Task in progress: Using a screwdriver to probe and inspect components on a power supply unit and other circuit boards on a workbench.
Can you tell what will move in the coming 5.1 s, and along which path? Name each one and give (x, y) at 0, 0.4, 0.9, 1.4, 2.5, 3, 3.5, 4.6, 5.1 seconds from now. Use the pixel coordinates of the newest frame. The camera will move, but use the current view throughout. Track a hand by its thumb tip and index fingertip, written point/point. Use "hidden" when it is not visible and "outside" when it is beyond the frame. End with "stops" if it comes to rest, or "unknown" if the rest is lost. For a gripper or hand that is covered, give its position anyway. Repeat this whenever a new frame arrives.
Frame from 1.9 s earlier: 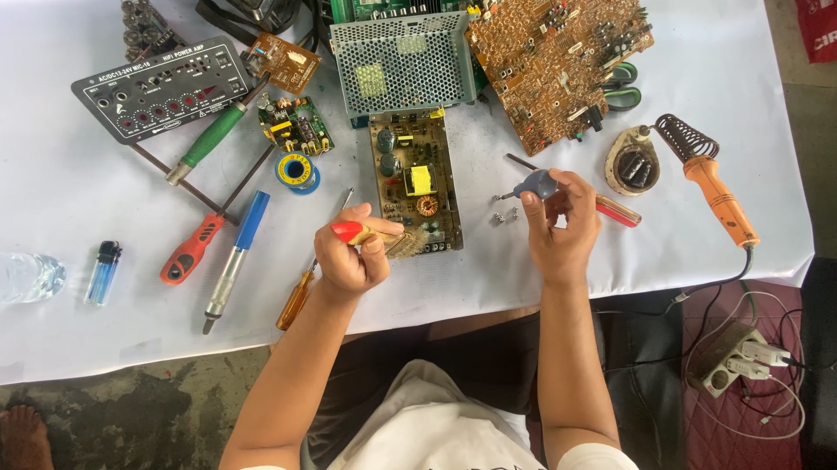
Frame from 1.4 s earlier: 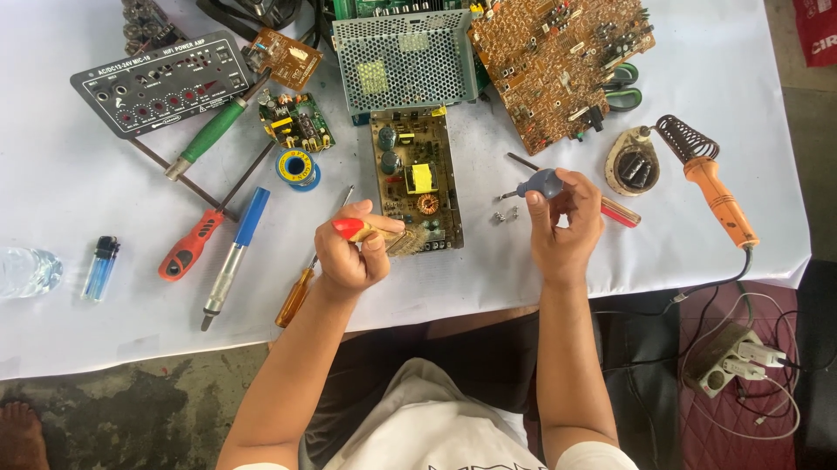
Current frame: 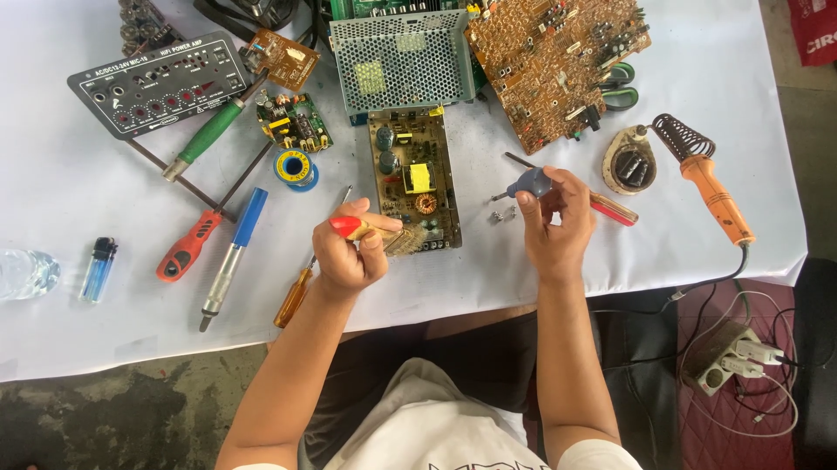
stubby blue-grey screwdriver: (528, 185) (531, 183) (529, 195) (518, 185) (508, 191) (505, 191) (509, 191) stops
wooden brush with red-tipped handle: (371, 234) (369, 234) (388, 238) (369, 236) (381, 232) stops
left hand: (370, 238)/(366, 203) (369, 240)/(364, 204) (393, 242)/(391, 208) (375, 242)/(373, 208) (383, 235)/(378, 200) stops
right hand: (525, 190)/(549, 172) (527, 188)/(553, 172) (532, 204)/(557, 181) (517, 187)/(538, 171) (510, 192)/(529, 177) (506, 196)/(528, 179) (510, 195)/(533, 180) (517, 187)/(537, 174) (507, 192)/(536, 179)

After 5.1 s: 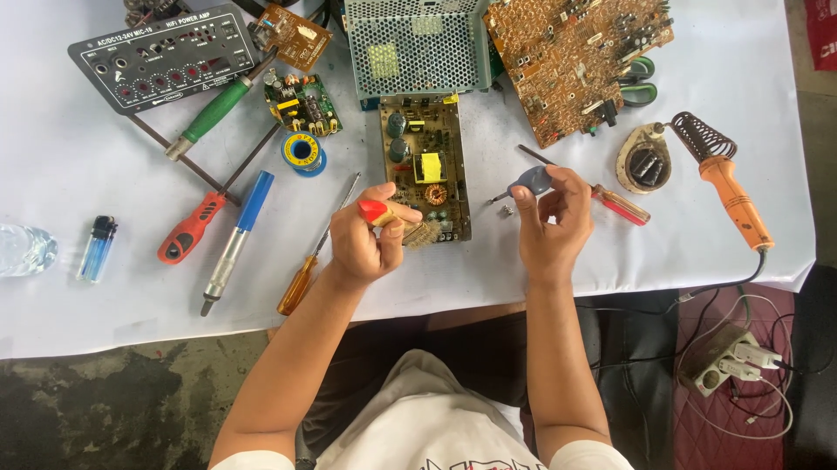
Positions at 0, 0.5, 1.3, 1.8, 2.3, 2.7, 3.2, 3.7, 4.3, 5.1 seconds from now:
stubby blue-grey screwdriver: (530, 183) (530, 185) (529, 181) (528, 181) (521, 187) (515, 188) (532, 189) (490, 210) (471, 221) (468, 220)
wooden brush with red-tipped handle: (392, 221) (391, 221) (393, 221) (393, 221) (392, 221) (392, 221) (389, 223) (367, 221) stops
left hand: (395, 225)/(392, 187) (395, 225)/(392, 187) (394, 225)/(392, 188) (394, 225)/(392, 189) (393, 226)/(390, 187) (394, 225)/(390, 188) (388, 228)/(386, 189) (368, 224)/(364, 186) stops
right hand: (521, 186)/(552, 174) (524, 188)/(552, 175) (525, 181)/(553, 169) (525, 183)/(552, 169) (512, 192)/(541, 174) (509, 196)/(537, 177) (529, 194)/(558, 177) (486, 223)/(513, 193) (466, 230)/(491, 206) (460, 230)/(486, 202)

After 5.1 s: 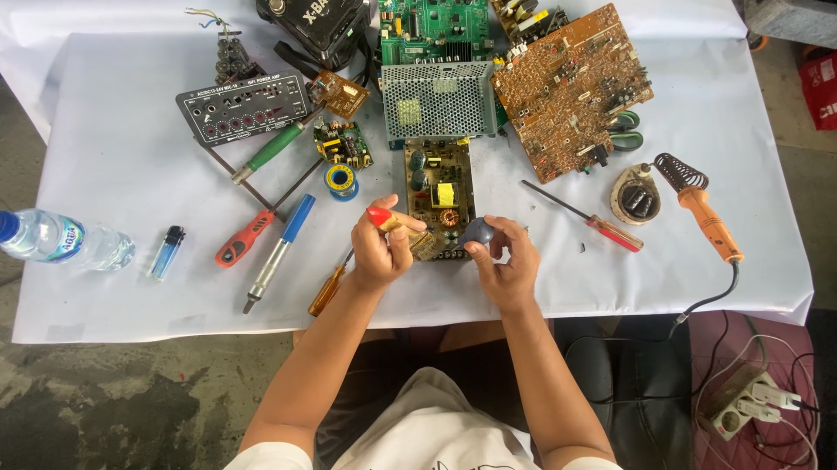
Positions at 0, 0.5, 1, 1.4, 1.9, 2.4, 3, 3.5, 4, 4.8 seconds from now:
stubby blue-grey screwdriver: (476, 232) (475, 234) (462, 245) (460, 247) (462, 243) (478, 233) (563, 215) (546, 218) stops
right hand: (469, 240)/(491, 217) (467, 241)/(489, 217) (458, 262)/(460, 234) (457, 264)/(453, 237) (454, 258)/(467, 230) (466, 242)/(493, 224) (552, 215)/(587, 208) (532, 219)/(564, 208) stops

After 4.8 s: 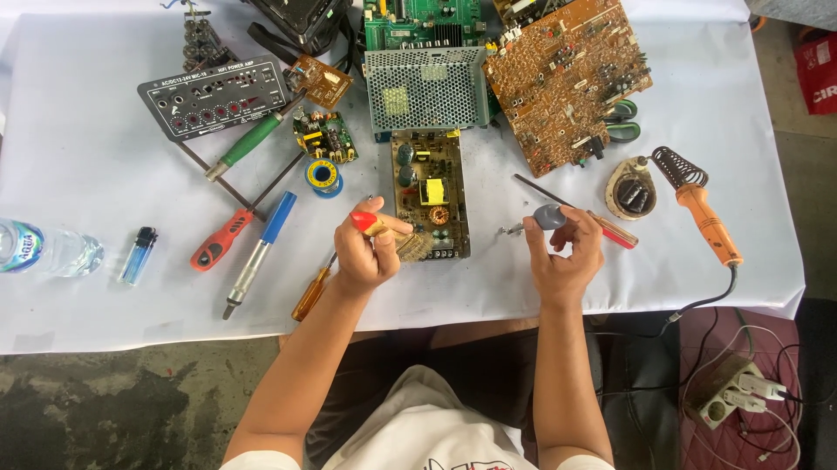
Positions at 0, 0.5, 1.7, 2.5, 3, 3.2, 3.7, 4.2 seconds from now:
stubby blue-grey screwdriver: (545, 218) (553, 214) (540, 215) (510, 236) (465, 233) (464, 232) (454, 238) (461, 235)
right hand: (530, 217)/(564, 209) (537, 210)/(572, 205) (525, 216)/(561, 208) (494, 240)/(534, 225) (452, 242)/(482, 223) (451, 242)/(481, 224) (440, 249)/(470, 228) (449, 245)/(481, 227)

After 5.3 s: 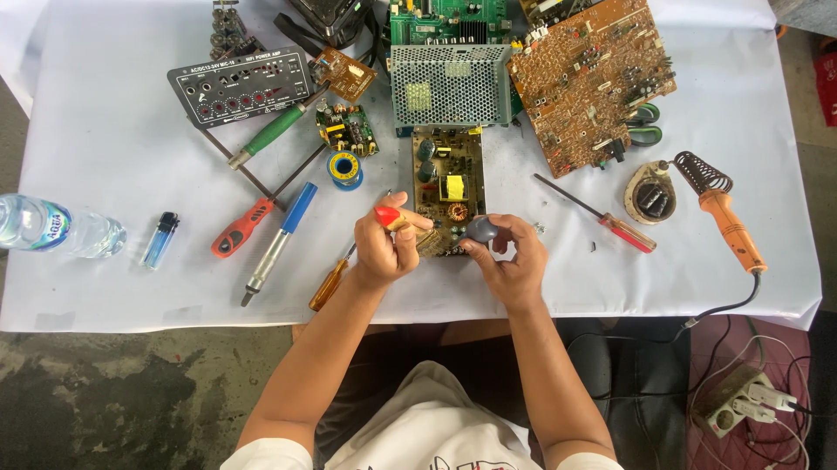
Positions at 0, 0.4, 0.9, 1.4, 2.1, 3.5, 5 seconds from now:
stubby blue-grey screwdriver: (479, 231) (478, 231) (481, 235) (479, 233) (481, 229) (478, 234) (465, 240)
right hand: (464, 241)/(496, 221) (466, 241)/(497, 220) (466, 244)/(498, 225) (464, 243)/(496, 223) (468, 239)/(497, 219) (466, 246)/(493, 224) (461, 251)/(468, 227)

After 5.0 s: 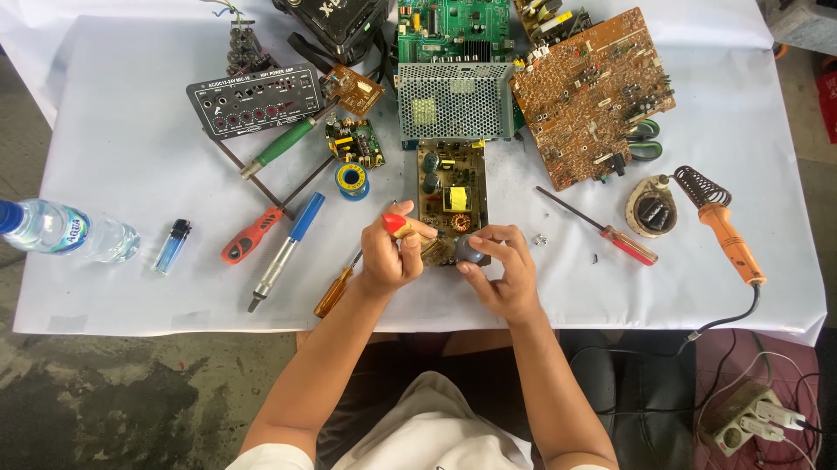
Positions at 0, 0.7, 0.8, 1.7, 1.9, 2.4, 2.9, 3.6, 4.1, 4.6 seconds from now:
stubby blue-grey screwdriver: (467, 249) (475, 247) (480, 247) (480, 247) (480, 247) (484, 247) (479, 251) (480, 252) (480, 250) (486, 245)
right hand: (463, 260)/(471, 236) (470, 258)/(488, 241) (476, 256)/(496, 240) (473, 256)/(497, 242) (475, 255)/(498, 242) (479, 256)/(500, 243) (470, 262)/(494, 246) (473, 262)/(497, 246) (471, 259)/(496, 244) (483, 253)/(501, 239)

